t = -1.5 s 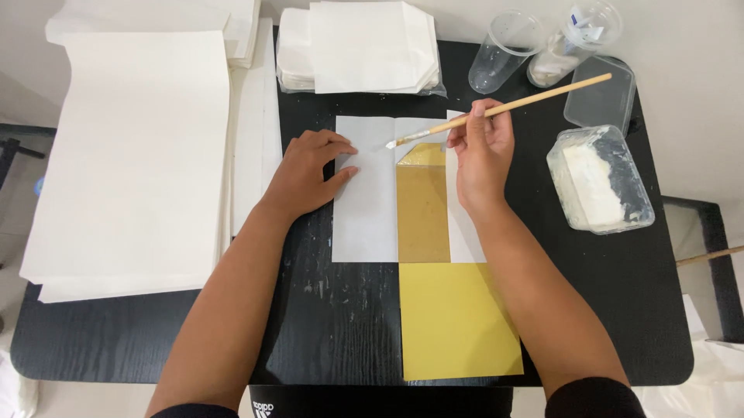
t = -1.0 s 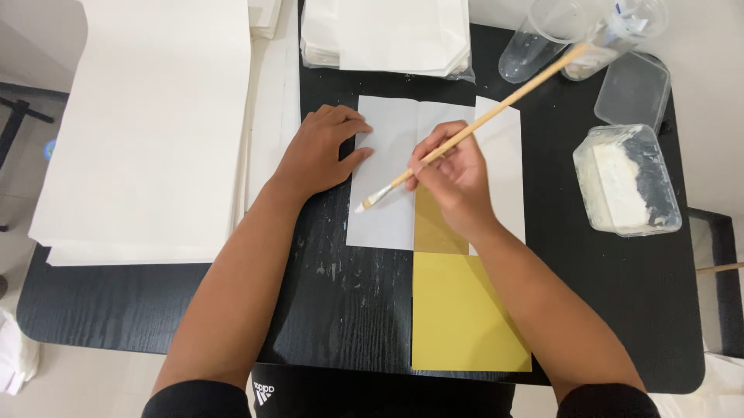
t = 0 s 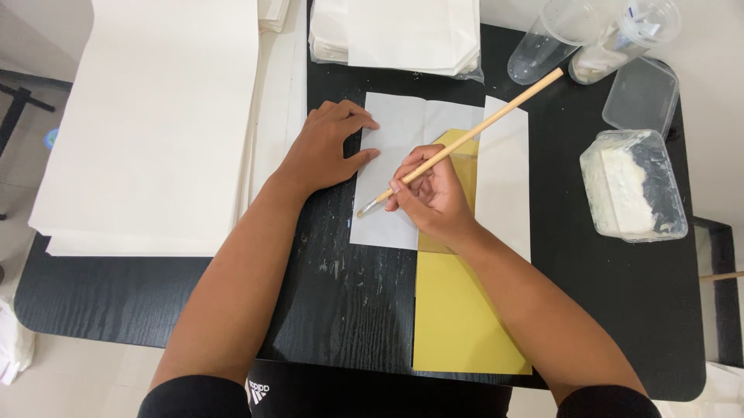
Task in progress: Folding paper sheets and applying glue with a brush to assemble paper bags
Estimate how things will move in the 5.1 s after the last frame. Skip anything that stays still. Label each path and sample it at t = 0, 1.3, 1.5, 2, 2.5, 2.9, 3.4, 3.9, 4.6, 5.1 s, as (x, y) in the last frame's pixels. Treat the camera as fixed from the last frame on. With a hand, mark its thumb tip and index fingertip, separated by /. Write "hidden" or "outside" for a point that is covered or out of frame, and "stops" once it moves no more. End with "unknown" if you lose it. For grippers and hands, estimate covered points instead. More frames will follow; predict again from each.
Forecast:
long wooden glue brush: (460, 142) (435, 153) (460, 141) (456, 141) (439, 146) (473, 139) (450, 146) (457, 145) (443, 151) (523, 125)
right hand: (395, 185)/(407, 164) (384, 200)/(392, 174) (397, 182)/(406, 160) (393, 184)/(403, 161) (387, 197)/(392, 170) (406, 169)/(418, 147) (394, 185)/(405, 159) (396, 184)/(406, 160) (385, 207)/(390, 178) (470, 131)/(487, 115)

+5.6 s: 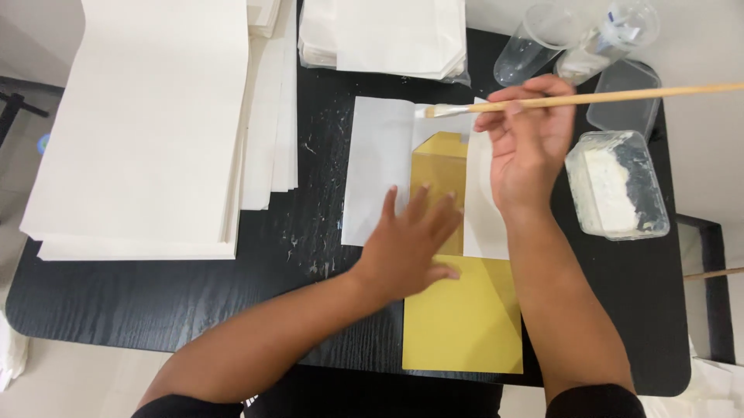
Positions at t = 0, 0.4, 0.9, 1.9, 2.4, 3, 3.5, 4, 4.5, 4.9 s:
long wooden glue brush: (587, 99) (457, 52) (402, 79) (416, 79) (408, 84) (445, 71) (437, 78) (432, 84) (442, 76) (450, 73)
right hand: (509, 104)/(529, 90) (401, 107)/(408, 85) (367, 145)/(367, 127) (371, 143)/(370, 121) (369, 147)/(367, 126) (381, 122)/(389, 110) (378, 136)/(384, 114) (376, 142)/(379, 119) (381, 132)/(383, 113) (385, 123)/(391, 103)

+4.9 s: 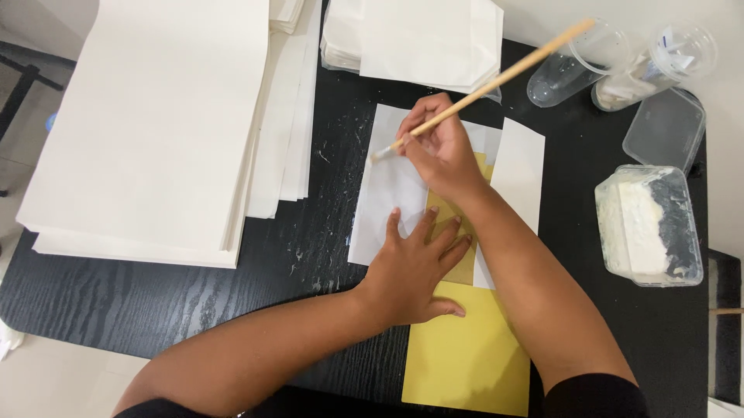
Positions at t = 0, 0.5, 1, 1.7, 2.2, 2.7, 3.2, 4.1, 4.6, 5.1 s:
long wooden glue brush: (482, 91) (476, 79) (482, 95) (437, 114) (497, 90) (478, 77) (484, 85) (499, 111) (485, 129) (491, 100)
right hand: (406, 137)/(414, 117) (403, 123)/(415, 117) (405, 134)/(416, 116) (377, 190)/(373, 168) (411, 120)/(422, 103) (401, 112)/(418, 108) (406, 113)/(418, 113) (415, 121)/(428, 117) (403, 159)/(407, 134) (411, 121)/(421, 106)

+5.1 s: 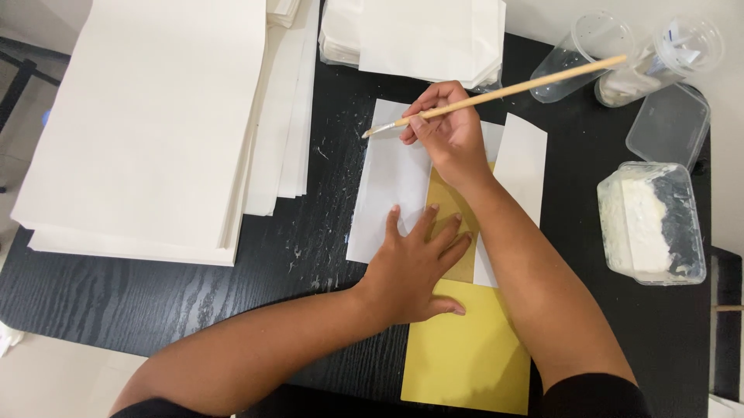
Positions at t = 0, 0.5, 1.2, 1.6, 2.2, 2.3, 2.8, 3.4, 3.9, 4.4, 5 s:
long wooden glue brush: (494, 95) (498, 94) (495, 111) (665, 170) outside outside outside outside outside (603, 114) (493, 75)
left hand: (464, 315)/(466, 237) (463, 314)/(467, 236) (464, 316)/(465, 239) (461, 313)/(462, 238) (453, 280)/(463, 233) (452, 276)/(463, 233) (452, 269)/(458, 231) (454, 268)/(459, 231) (453, 267)/(458, 223) (452, 271)/(451, 192) (453, 271)/(450, 189)
right hand: (412, 117)/(422, 101) (417, 100)/(431, 99) (411, 108)/(425, 100) (538, 149)/(567, 124) (731, 238)/outside (712, 236)/(735, 233) (697, 240)/(703, 237) (724, 247)/(737, 245) outside (484, 119)/(493, 108) (415, 100)/(423, 95)

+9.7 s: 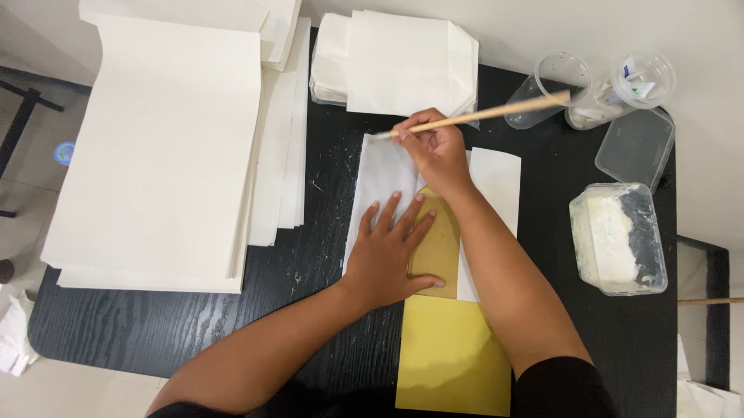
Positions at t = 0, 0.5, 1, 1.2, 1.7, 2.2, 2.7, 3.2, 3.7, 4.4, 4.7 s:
long wooden glue brush: (468, 117) (458, 120) (464, 125) (465, 134) (472, 121) (455, 143) (533, 121) (464, 115) (462, 119) (460, 119) (452, 118)
right hand: (400, 131)/(404, 125) (392, 148)/(394, 139) (395, 140)/(397, 133) (400, 133)/(399, 125) (399, 147)/(402, 138) (395, 137)/(394, 134) (437, 115)/(448, 109) (399, 127)/(406, 124) (405, 123)/(411, 121) (402, 135)/(408, 132) (395, 140)/(399, 136)

